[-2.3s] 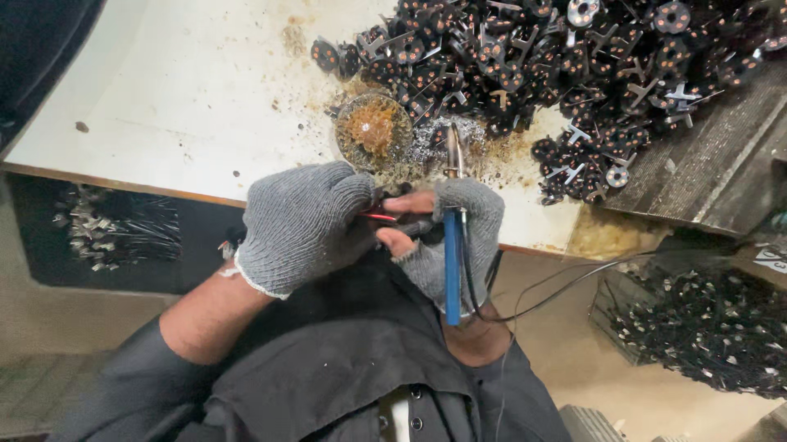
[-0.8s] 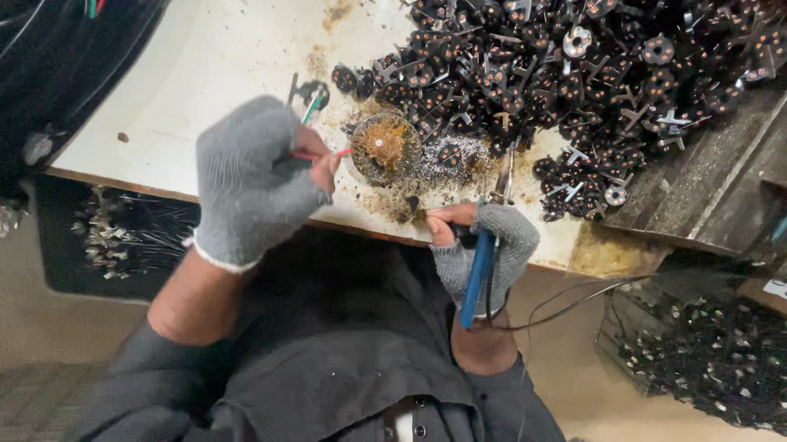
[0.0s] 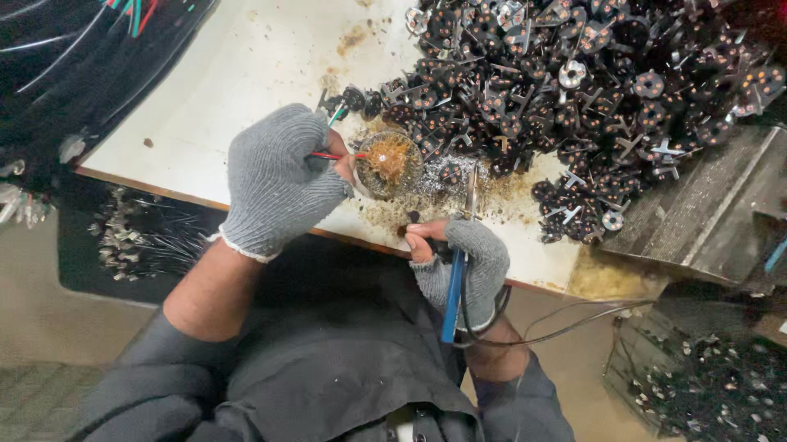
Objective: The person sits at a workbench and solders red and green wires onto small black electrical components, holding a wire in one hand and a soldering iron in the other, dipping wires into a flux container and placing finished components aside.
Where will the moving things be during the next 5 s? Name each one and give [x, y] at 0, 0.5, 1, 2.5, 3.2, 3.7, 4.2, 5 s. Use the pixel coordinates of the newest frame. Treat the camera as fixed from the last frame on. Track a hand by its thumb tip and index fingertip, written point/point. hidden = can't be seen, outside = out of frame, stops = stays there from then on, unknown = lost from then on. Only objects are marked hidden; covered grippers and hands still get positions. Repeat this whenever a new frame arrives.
blue-handled soldering iron: [461, 252] [464, 251] [469, 252] [434, 256] [430, 256] [435, 304] [430, 307] [440, 304]
black cable with red and green wires: [322, 141] [323, 139] [324, 143] [376, 236] stops
small round black component: [334, 107] [335, 104] [336, 109] [386, 227] stops
left hand: [354, 164]/[333, 160] [347, 159]/[329, 159] [356, 164]/[337, 159] [366, 255]/[358, 239] [372, 243]/[364, 234] [375, 238]/[364, 233] [376, 248]/[373, 229] [384, 246]/[375, 231]
right hand: [410, 236]/[447, 222] [416, 233]/[445, 226] [421, 232]/[441, 226] [385, 243]/[408, 229] [388, 248]/[402, 231] [396, 306]/[418, 265] [406, 288]/[408, 273] [415, 294]/[423, 278]

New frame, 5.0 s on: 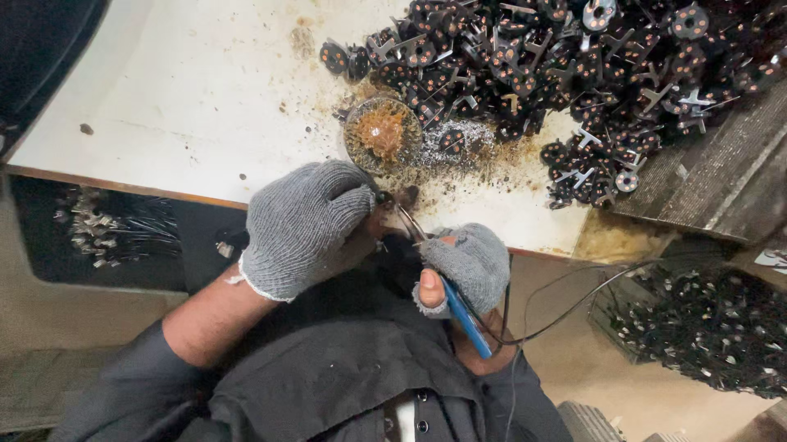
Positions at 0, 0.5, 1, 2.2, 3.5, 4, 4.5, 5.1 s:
blue-handled soldering iron: [443, 279] [445, 276] [437, 280] [481, 250] [441, 233] [497, 228] [478, 235] [473, 232]
small round black component: [384, 199] [385, 198] [384, 199] [384, 200] [382, 202] [402, 198] hidden hidden
small round black component: [451, 141] [451, 141] [451, 141] [451, 141] [451, 141] [451, 141] [428, 178] [401, 220]
small flat metal blade: hidden hidden hidden [432, 251] [415, 226] [436, 215] [420, 214] [434, 232]
left hand: [380, 222]/[369, 207] [382, 221]/[369, 205] [377, 213]/[368, 204] [371, 219]/[367, 205] [371, 224]/[364, 210] [288, 232]/[283, 209] [495, 164]/[536, 37] [394, 237]/[406, 199]
right hand: [417, 270]/[423, 252] [420, 270]/[424, 246] [414, 269]/[413, 248] [446, 268]/[446, 230] [396, 211]/[405, 208] [426, 217]/[487, 209] [420, 217]/[466, 207] [416, 226]/[475, 209]

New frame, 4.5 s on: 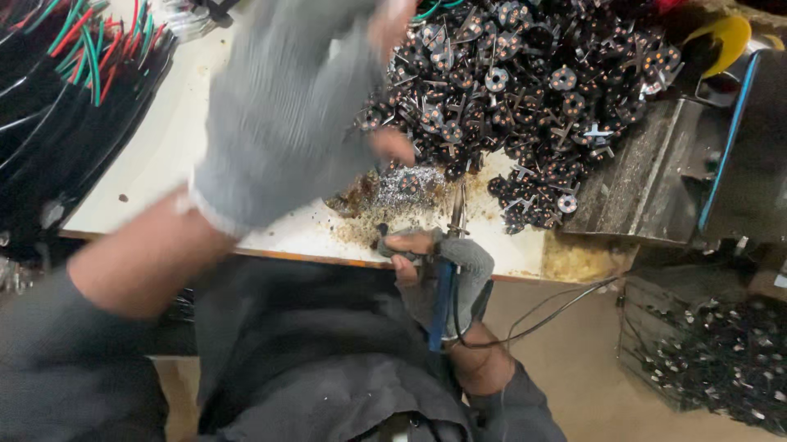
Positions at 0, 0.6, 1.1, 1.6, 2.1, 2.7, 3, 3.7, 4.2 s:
blue-handled soldering iron: [449, 264] [445, 262] [437, 264] [442, 270] [439, 268] [426, 283] [472, 256] [436, 274] [459, 251]
small round black component: [394, 216] [375, 254] [370, 261] [375, 269] [374, 273] [354, 272] [375, 235] [361, 249] [377, 232]
small flat metal blade: [396, 249] [411, 265] [406, 268] [407, 274] [405, 275] [381, 270] [433, 239] [421, 243] [414, 246]
left hand: [416, 191]/[414, 103] [376, 273]/[382, 238] [372, 280]/[374, 256] [369, 285]/[372, 262] [361, 281]/[366, 271] [351, 289]/[348, 273] [367, 262]/[364, 261] [344, 283]/[335, 283] [360, 262]/[353, 259]
right hand: [397, 253]/[433, 239] [395, 261]/[443, 241] [380, 273]/[434, 248] [390, 279]/[423, 255] [385, 281]/[412, 261] [386, 274]/[396, 255] [423, 242]/[463, 236] [409, 266]/[417, 265] [415, 236]/[437, 232]

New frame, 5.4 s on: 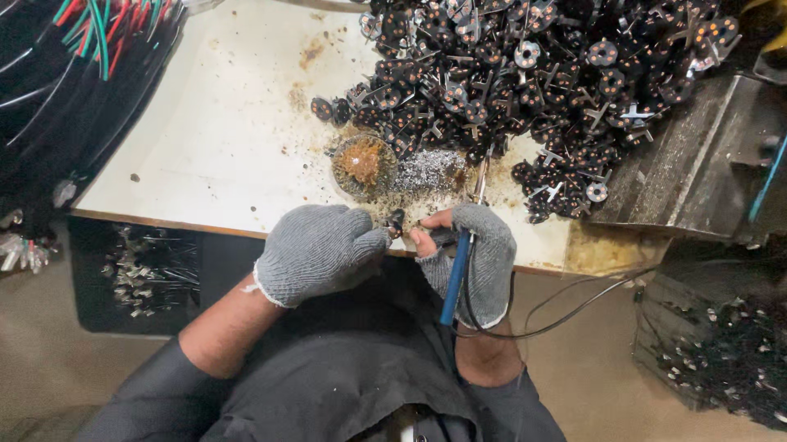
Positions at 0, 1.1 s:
blue-handled soldering iron: [465, 239] [450, 256]
left hand: [378, 264]/[373, 248] [158, 198]/[154, 190]
right hand: [412, 231]/[431, 225] [391, 244]/[419, 229]

